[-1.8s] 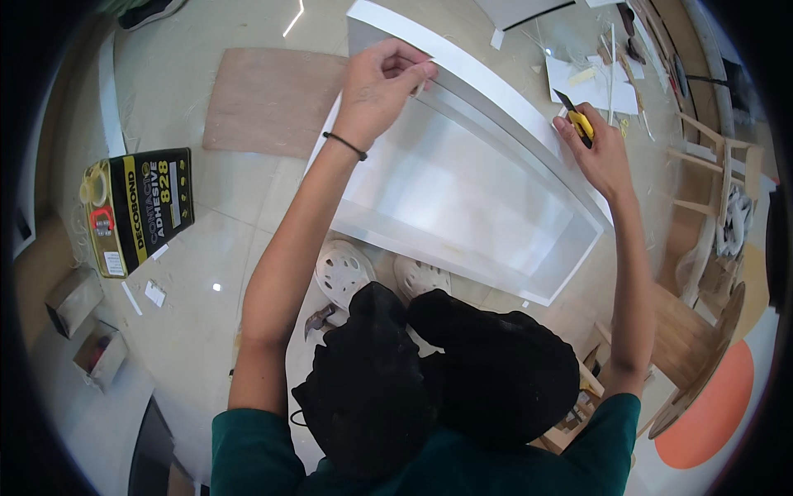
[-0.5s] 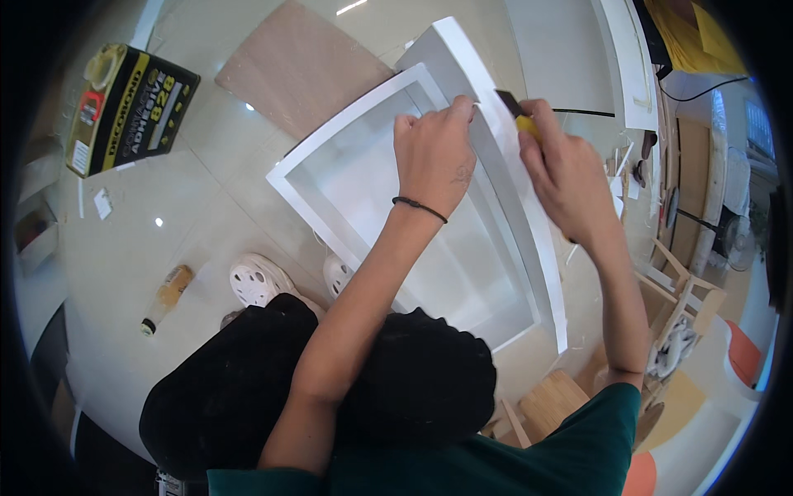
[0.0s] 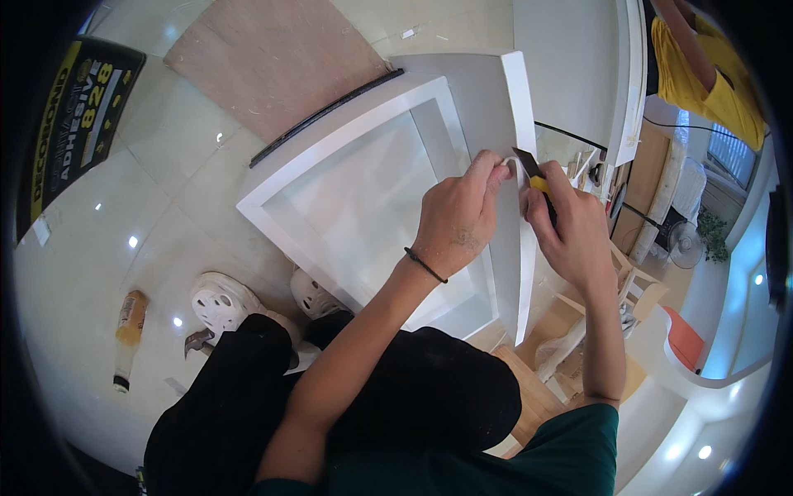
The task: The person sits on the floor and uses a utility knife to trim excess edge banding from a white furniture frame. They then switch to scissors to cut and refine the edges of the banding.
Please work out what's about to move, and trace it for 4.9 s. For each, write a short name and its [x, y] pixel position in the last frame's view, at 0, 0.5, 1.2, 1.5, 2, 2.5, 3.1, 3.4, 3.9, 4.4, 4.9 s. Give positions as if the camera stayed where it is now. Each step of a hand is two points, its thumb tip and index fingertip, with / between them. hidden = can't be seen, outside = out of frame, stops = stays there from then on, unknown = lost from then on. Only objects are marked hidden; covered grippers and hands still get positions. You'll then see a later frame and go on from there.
yellow utility knife: [538, 184] [539, 186] [536, 182] [533, 177] [528, 168] [543, 182] [536, 178] [536, 177] [529, 170] [551, 189] [536, 178]
left hand: [499, 174]/[498, 174] [500, 183]/[496, 188] [497, 189]/[496, 191] [495, 192]/[496, 196] [491, 186]/[490, 190] [507, 164]/[501, 166] [502, 167]/[503, 170] [503, 172]/[502, 176] [499, 187]/[495, 194] [507, 171]/[496, 167] [505, 165]/[497, 171]
right hand: [529, 193]/[539, 186] [537, 199]/[542, 187] [531, 196]/[536, 168] [526, 193]/[534, 173] [523, 183]/[538, 173] [535, 193]/[543, 185] [530, 191]/[540, 179] [526, 190]/[537, 180] [521, 183]/[534, 174] [537, 199]/[546, 187] [528, 189]/[538, 180]

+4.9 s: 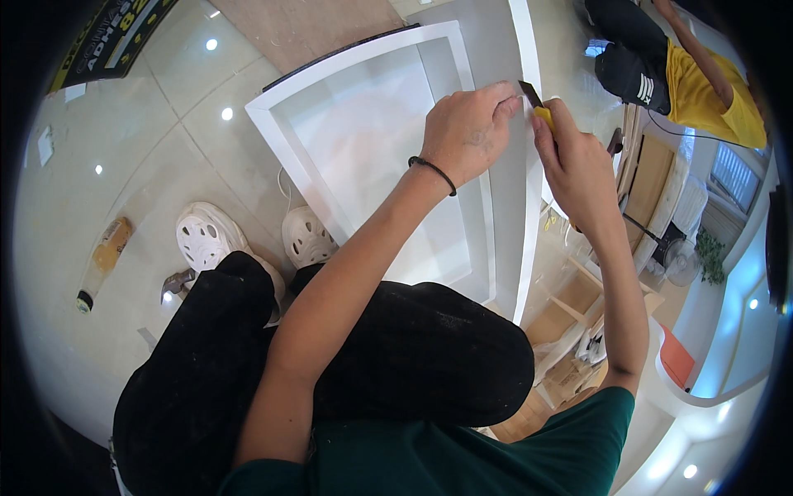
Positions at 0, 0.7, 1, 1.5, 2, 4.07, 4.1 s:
thin white edge banding strip: [515, 97] [518, 99] [518, 101] [516, 107] [520, 106] [518, 123] [519, 124]
left hand: [512, 102]/[505, 112] [515, 107]/[506, 116] [512, 116]/[504, 123] [508, 120]/[501, 124] [516, 111]/[509, 107] [509, 135]/[504, 140] [509, 136]/[504, 141]

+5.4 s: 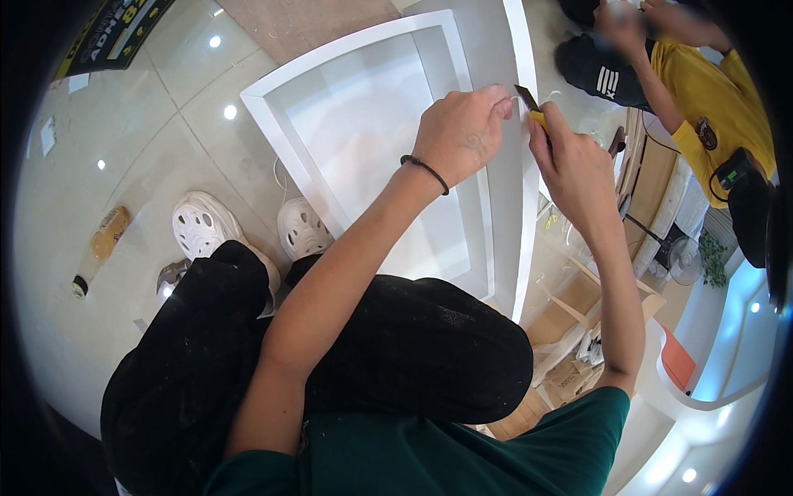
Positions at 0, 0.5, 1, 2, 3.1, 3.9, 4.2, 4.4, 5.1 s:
yellow utility knife: [535, 118] [551, 164] [493, 195] [411, 80] outside stops
yellow-handled scissors: hidden hidden [553, 218] [553, 218] [553, 218] [553, 218] [537, 220] [515, 236] [462, 376]
left hand: [502, 103]/[499, 115] [501, 109]/[504, 83] [510, 169]/[499, 162] [377, 157]/[382, 80] outside [457, 181]/[494, 183] [454, 184]/[492, 183] [457, 185]/[494, 185] [475, 195]/[498, 193]
right hand: [531, 127]/[545, 128] [527, 179]/[553, 159] [504, 206]/[532, 191] [517, 65]/[491, 65] [510, 213]/[523, 212] [534, 212]/[547, 208] [525, 218]/[535, 212] [504, 236]/[513, 232] [456, 370]/[448, 370]

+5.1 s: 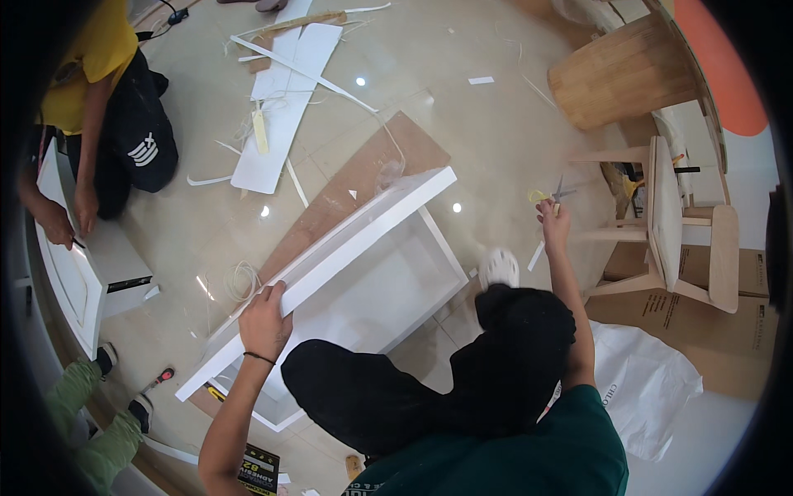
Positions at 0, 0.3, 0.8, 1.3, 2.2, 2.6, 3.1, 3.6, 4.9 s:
yellow-handled scissors: [551, 200] [522, 180] [498, 136] [496, 135] [492, 133] [486, 149] [465, 201] [462, 206] [461, 167]
left hand: [288, 311]/[281, 285] [297, 321]/[276, 293] [304, 349]/[278, 316] [443, 216]/[436, 192] [424, 174]/[415, 189] [441, 189]/[420, 189] [448, 190]/[435, 178] [445, 197]/[431, 177] [413, 188]/[419, 201]
right hand: [545, 201]/[544, 209] [514, 187]/[516, 189] [494, 141]/[504, 135] [492, 139]/[503, 132] [490, 136]/[499, 129] [480, 155]/[477, 151] [463, 208]/[451, 201] [458, 228]/[447, 207] [477, 174]/[464, 170]

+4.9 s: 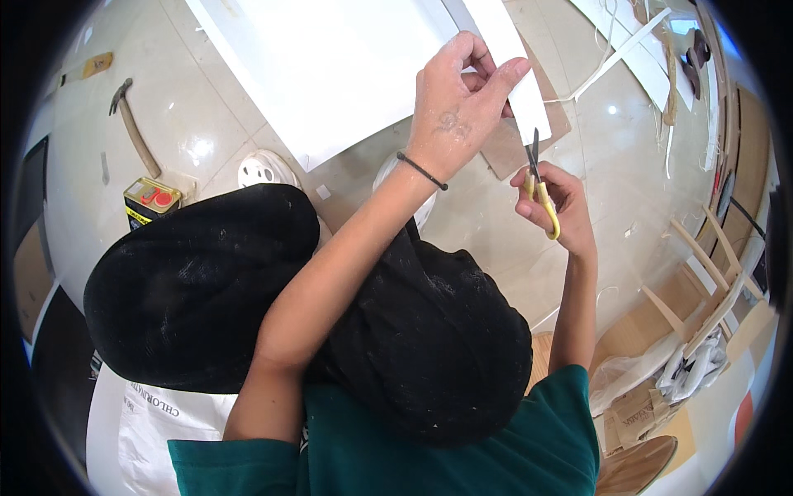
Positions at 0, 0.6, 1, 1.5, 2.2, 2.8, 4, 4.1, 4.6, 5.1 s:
yellow-handled scissors: [535, 177] [537, 170] [534, 171] [536, 175] [537, 172] [537, 173] [537, 156] [537, 156] [537, 150] [538, 148]
left hand: [528, 66]/[491, 80] [531, 71]/[496, 80] [529, 69]/[494, 80] [530, 70]/[493, 82] [530, 72]/[494, 84] [500, 21]/[495, 55] [502, 23]/[488, 66] stops
right hand: [509, 208]/[515, 188] [510, 193]/[517, 179] [511, 188]/[517, 183] [510, 192]/[518, 191] [507, 188]/[519, 190] [505, 194]/[522, 192] [503, 181]/[523, 181] [503, 181]/[522, 181] [504, 178]/[526, 180] [506, 172]/[525, 177]

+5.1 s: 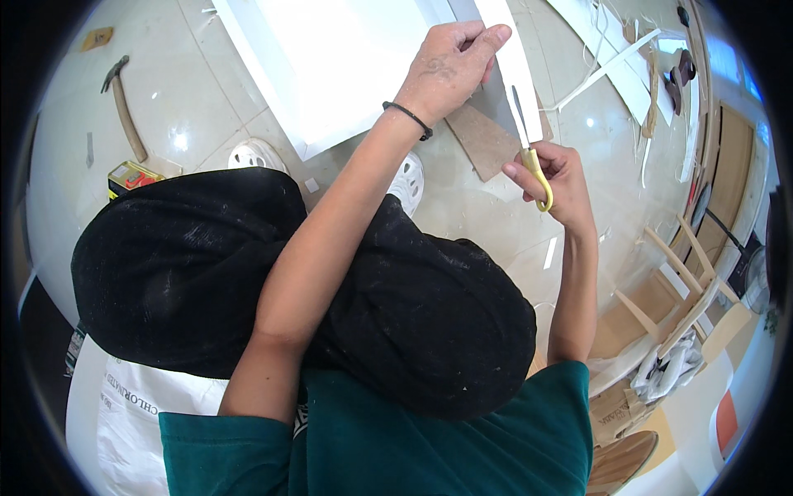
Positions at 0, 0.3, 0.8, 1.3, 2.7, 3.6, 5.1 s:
yellow-handled scissors: [528, 150] [528, 151] [534, 209] [557, 138] [509, 194] [539, 158] [507, 162]
left hand: [508, 35]/[485, 73] [482, 75]/[468, 67] [505, 122]/[513, 113] [509, 92]/[502, 90] [493, 100]/[492, 90] [491, 102]/[474, 94] [492, 126]/[492, 122]
right hand: [498, 170]/[514, 176] [501, 186]/[508, 176] [522, 243]/[504, 203] [508, 130]/[558, 108] [493, 195]/[500, 193] [537, 193]/[539, 177] [492, 187]/[494, 168]

